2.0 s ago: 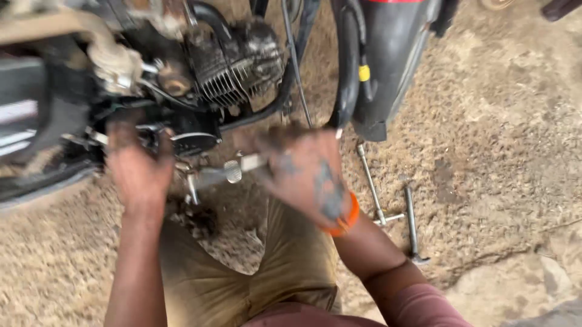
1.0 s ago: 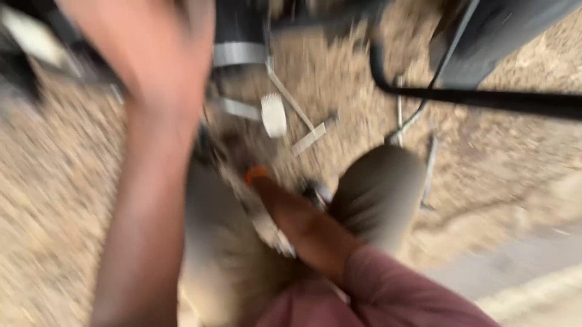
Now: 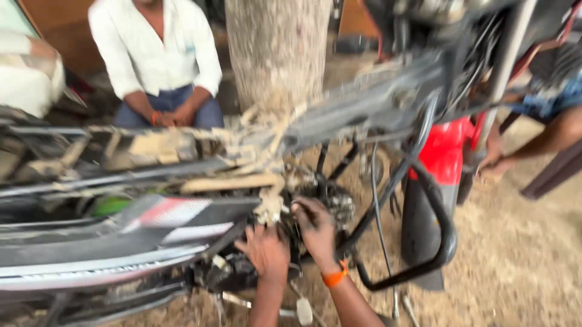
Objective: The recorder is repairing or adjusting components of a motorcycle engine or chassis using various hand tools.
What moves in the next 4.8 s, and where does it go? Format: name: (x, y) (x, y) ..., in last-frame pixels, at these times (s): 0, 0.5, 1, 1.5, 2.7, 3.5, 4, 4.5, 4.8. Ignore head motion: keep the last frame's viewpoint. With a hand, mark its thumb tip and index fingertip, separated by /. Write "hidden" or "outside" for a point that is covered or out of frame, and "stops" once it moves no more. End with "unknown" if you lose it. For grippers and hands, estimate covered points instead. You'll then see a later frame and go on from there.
left hand: (279, 232)/(273, 224) (272, 227)/(268, 230) (268, 230)/(265, 224) (271, 231)/(267, 221) (266, 243)/(251, 240) (248, 244)/(253, 238) (254, 241)/(256, 241) (263, 236)/(265, 236) (264, 236)/(266, 234)
right hand: (298, 208)/(298, 199) (286, 209)/(282, 201) (283, 218)/(281, 206) (278, 219)/(277, 211) (301, 220)/(298, 214) (280, 218)/(276, 208) (285, 218)/(277, 213) (285, 221)/(278, 211) (286, 220)/(282, 213)

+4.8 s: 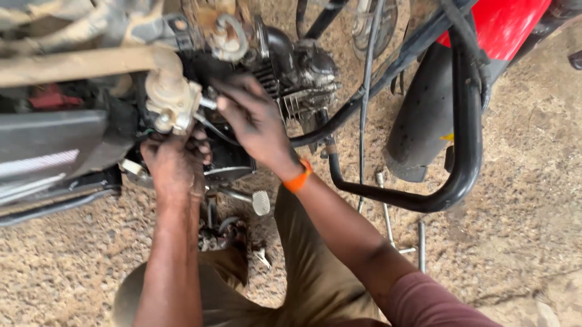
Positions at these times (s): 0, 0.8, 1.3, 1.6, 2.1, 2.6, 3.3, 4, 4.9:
left hand: (188, 124)/(193, 120) (185, 121)/(190, 121) (186, 120)/(189, 119) (187, 124)/(190, 120) (188, 125)/(191, 125) (189, 126)/(192, 122) (187, 128)/(189, 117) (183, 119)/(183, 113) (184, 122)/(183, 115)
right hand: (222, 102)/(218, 88) (205, 92)/(212, 89) (206, 90)/(202, 80) (210, 90)/(203, 81) (206, 89)/(220, 95) (209, 96)/(208, 92) (210, 98)/(208, 95) (210, 95)/(210, 71) (207, 92)/(195, 80)

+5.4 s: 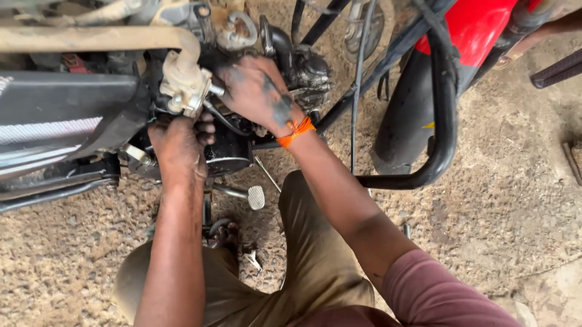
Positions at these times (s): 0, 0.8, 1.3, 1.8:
thin long T-handle wrench: (269, 176) (269, 176) (269, 176) (282, 190)
left hand: (195, 110)/(197, 103) (191, 111)/(196, 108) (192, 108)/(191, 103) (179, 151)/(191, 152)
right hand: (224, 88)/(221, 71) (221, 90)/(220, 76) (213, 90)/(216, 81) (318, 215)/(321, 208)

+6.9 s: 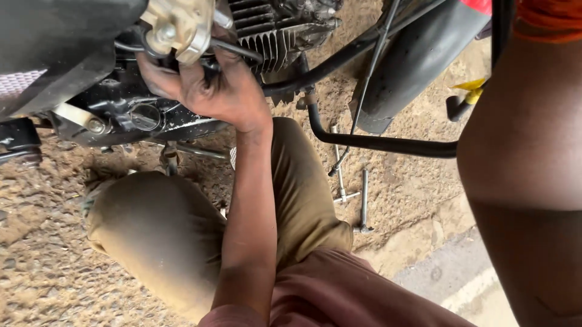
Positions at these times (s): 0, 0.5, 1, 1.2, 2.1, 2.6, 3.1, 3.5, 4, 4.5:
thin long T-handle wrench: hidden hidden (451, 215) (362, 190) (327, 176) stops
left hand: (210, 36)/(193, 27) (200, 59)/(175, 41) (202, 80)/(182, 64) (190, 75)/(174, 65) (197, 69)/(179, 66) (198, 69)/(189, 75) (191, 79)/(170, 61) (191, 62)/(142, 47) (171, 43)/(145, 23) (177, 64)/(165, 39)

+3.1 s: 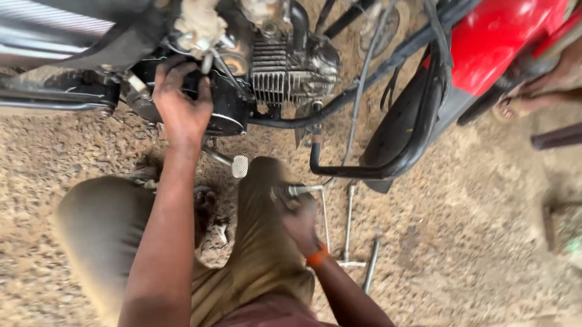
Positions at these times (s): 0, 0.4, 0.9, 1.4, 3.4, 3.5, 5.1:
grey control cable with metal end: (359, 91) (359, 91) (359, 91) (359, 91) (298, 86) (320, 89) hidden
left hand: (205, 84)/(193, 67) (209, 74)/(181, 57) (201, 60)/(192, 47) (201, 74)/(203, 62) (195, 119)/(204, 121) (236, 144)/(249, 139) (252, 150)/(254, 139)
right hand: (281, 201)/(290, 198) (227, 193)/(233, 190) (209, 56)/(224, 53) (207, 58)/(217, 56) (267, 166)/(260, 155) (275, 158)/(267, 148) unknown

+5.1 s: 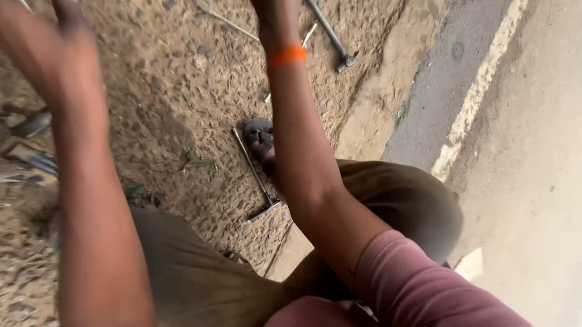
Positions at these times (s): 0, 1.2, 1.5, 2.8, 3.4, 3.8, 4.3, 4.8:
forked metal bracket: hidden (92, 35) outside outside outside hidden hidden hidden
left hand: (70, 13)/outside (100, 100)/(81, 66) outside outside outside outside outside (30, 121)/outside

